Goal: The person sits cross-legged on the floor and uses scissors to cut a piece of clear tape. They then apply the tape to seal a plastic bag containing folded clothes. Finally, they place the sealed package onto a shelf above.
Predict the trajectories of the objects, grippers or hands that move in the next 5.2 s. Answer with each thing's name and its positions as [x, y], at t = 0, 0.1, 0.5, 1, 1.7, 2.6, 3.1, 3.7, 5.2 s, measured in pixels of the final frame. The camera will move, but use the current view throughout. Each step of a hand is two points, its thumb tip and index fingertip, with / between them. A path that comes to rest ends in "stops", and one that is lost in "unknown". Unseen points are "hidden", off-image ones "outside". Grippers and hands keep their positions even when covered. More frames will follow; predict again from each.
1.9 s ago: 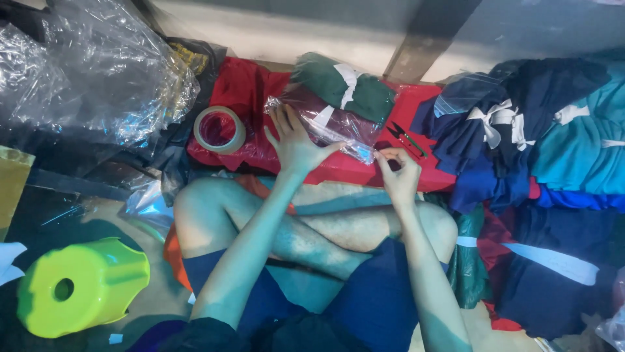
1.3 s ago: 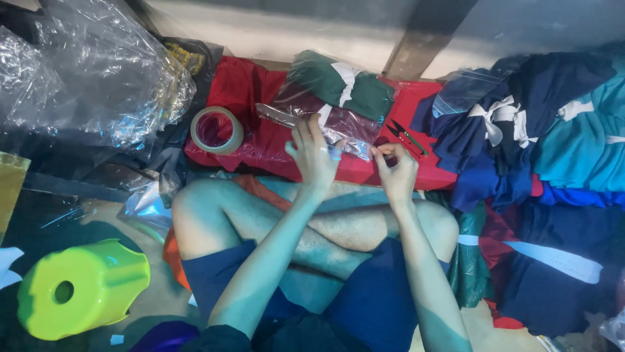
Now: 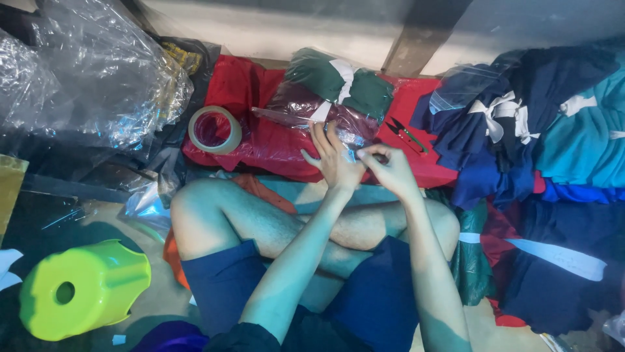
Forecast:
clear plastic bag of folded green and maroon clothes: [328, 101] [329, 101] [328, 102] [329, 101] [329, 101] [332, 99] [330, 101] [336, 104] [326, 119]
piece of clear tape: [356, 154] [356, 154] [368, 145] [364, 145] [364, 144] [365, 144] hidden hidden hidden
left hand: [358, 149]/[333, 123] [358, 154]/[333, 123] [367, 154]/[334, 123] [369, 146]/[334, 123] [368, 147]/[334, 123] [370, 152]/[335, 122] [357, 156]/[331, 119] [326, 135]/[320, 126] [439, 113]/[437, 105]
right hand: [364, 158]/[360, 156] [363, 158]/[361, 157] [370, 146]/[372, 139] [367, 145]/[370, 142] [365, 143]/[370, 140] [393, 109]/[365, 128] [391, 134]/[391, 145] [393, 139]/[398, 141] [500, 131]/[474, 159]

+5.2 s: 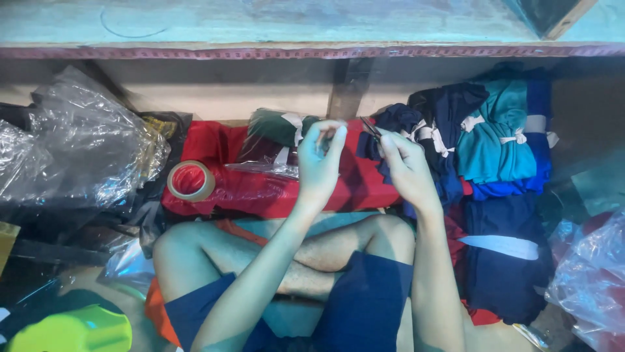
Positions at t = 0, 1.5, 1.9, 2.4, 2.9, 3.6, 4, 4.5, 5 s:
black and red thread snips: [373, 131] [359, 138] [357, 139] [356, 132] [357, 131] [350, 128] [369, 130] [352, 160] [352, 160]
piece of clear tape: hidden [348, 137] [347, 138] [348, 136] [348, 136] [344, 135] [325, 151] [279, 174] [268, 177]
left hand: [345, 130]/[344, 126] [354, 138]/[334, 123] [353, 138]/[335, 126] [354, 137]/[337, 125] [352, 140]/[342, 130] [346, 139]/[344, 136] [323, 153]/[323, 152] [280, 177]/[278, 176] [270, 187]/[267, 176]
right hand: [384, 135]/[377, 158] [370, 142]/[362, 127] [370, 141]/[361, 129] [371, 140]/[362, 124] [371, 135]/[359, 130] [362, 135]/[349, 127] [371, 137]/[362, 130] [318, 166]/[319, 169] [296, 165]/[295, 164]

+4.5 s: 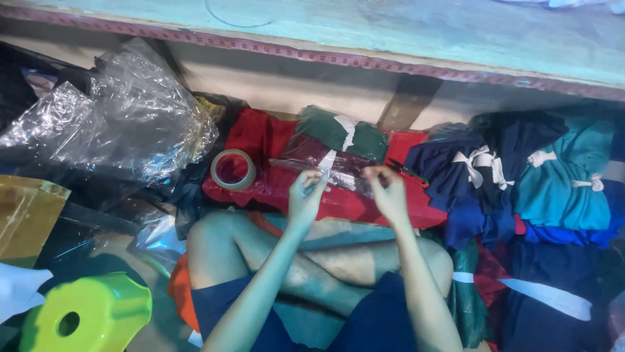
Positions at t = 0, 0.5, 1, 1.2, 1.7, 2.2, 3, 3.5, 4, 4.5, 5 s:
piece of clear tape: [325, 174] [313, 176] [320, 165] [347, 175] [374, 181] [342, 178] [340, 173] [346, 161] [341, 168] stops
left hand: [326, 178]/[323, 176] [313, 187]/[312, 174] [312, 184]/[316, 164] [300, 173]/[301, 151] [300, 173]/[297, 161] [294, 173]/[293, 169] [332, 164]/[340, 143] [332, 165]/[338, 147] stops
right hand: [368, 173]/[366, 175] [346, 168]/[346, 167] [317, 170]/[327, 170] [346, 178]/[357, 166] [371, 184]/[381, 176] [342, 183]/[337, 179] [339, 177]/[341, 171] [352, 160]/[347, 158] [341, 173]/[343, 171] stops

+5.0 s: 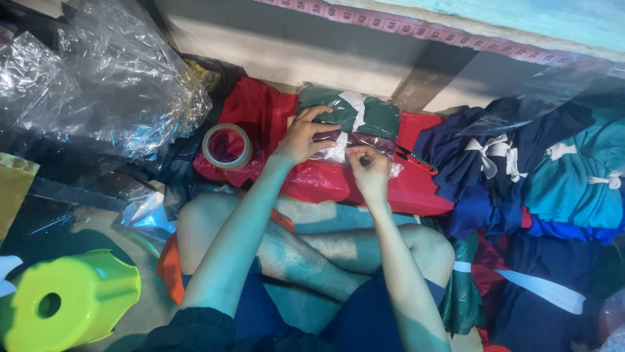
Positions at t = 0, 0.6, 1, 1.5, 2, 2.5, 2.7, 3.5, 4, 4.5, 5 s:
clear plastic bag of folded green and maroon clothes: [347, 129] [348, 129] [347, 129] [347, 129] [348, 130] [345, 128] [345, 128] [344, 132] [345, 128] [343, 142] [343, 142]
black and red thread snips: [416, 159] [416, 159] [416, 159] [416, 159] [416, 159] [416, 159] [416, 159] [416, 159] [416, 159] [412, 168] [454, 168]
left hand: [336, 148]/[341, 130] [335, 143]/[340, 130] [338, 153]/[341, 130] [336, 152]/[341, 130] [335, 145]/[338, 131] [305, 152]/[293, 131] [304, 153]/[291, 137] [315, 182]/[306, 175] [306, 169]/[300, 158] [421, 147]/[416, 132] [487, 147]/[492, 146]
right hand: [348, 154]/[350, 153] [345, 156]/[350, 153] [344, 156]/[350, 154] [349, 153]/[368, 143] [365, 154]/[369, 146] [388, 167]/[404, 172] [387, 163]/[401, 163] [379, 159]/[391, 150] [351, 162]/[356, 158] [404, 174]/[418, 163] [451, 163]/[437, 161]

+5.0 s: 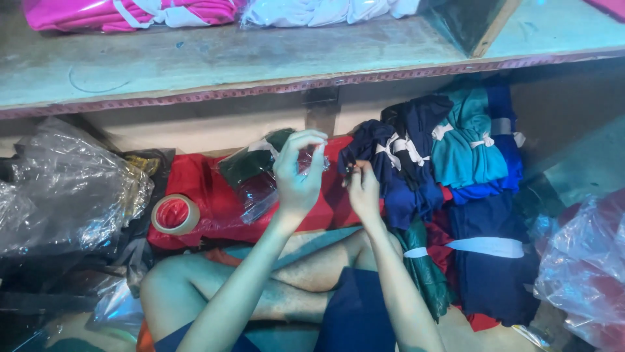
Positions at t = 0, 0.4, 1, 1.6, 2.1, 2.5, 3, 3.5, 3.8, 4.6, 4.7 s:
black and red thread snips: [353, 169] [353, 139] [347, 142] [331, 138] [326, 139] [326, 139] [322, 137] [340, 144] [336, 172] [278, 159] [260, 155]
piece of clear tape: hidden hidden hidden [316, 143] [314, 144] [315, 145] [315, 147] [292, 164] [265, 188] [257, 198] [257, 198]
left hand: [324, 141]/[322, 139] [317, 144]/[321, 141] [319, 145]/[298, 133] [317, 147]/[287, 135] [318, 147]/[288, 136] [318, 147]/[289, 136] [317, 149]/[289, 138] [290, 167]/[265, 158] [264, 191]/[245, 188] [260, 200]/[254, 195] [260, 200]/[254, 195]
right hand: [357, 167]/[348, 169] [363, 140]/[343, 138] [355, 146]/[340, 137] [347, 147]/[333, 136] [342, 143]/[325, 133] [343, 142]/[324, 134] [339, 143]/[321, 137] [341, 149]/[334, 145] [338, 184]/[341, 176] [284, 164]/[278, 153] [271, 163]/[265, 152]

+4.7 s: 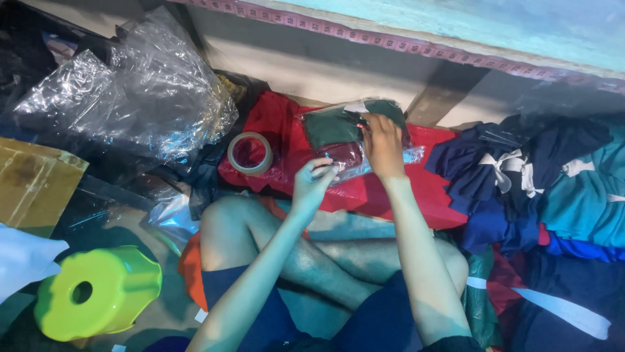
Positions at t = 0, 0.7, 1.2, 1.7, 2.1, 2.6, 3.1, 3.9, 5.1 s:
clear plastic bag of folded green and maroon clothes: [356, 140] [356, 140] [356, 140] [356, 140] [356, 140] [356, 140] [359, 136] [360, 138] [370, 132]
black and red thread snips: [356, 119] [361, 132] stops
left hand: [339, 169]/[332, 160] [332, 167]/[331, 164] [330, 182]/[323, 177] [325, 178]/[321, 175] [324, 178]/[321, 175] [323, 178]/[319, 175] [327, 174]/[319, 175] [325, 169]/[317, 174] [360, 148]/[348, 118]
right hand: [362, 131]/[361, 117] [342, 169]/[341, 166] [351, 172]/[354, 164] [340, 174]/[341, 167] [339, 173]/[341, 167] [337, 173]/[338, 167] [335, 172]/[339, 167] [342, 167]/[361, 159] [367, 139]/[370, 125]

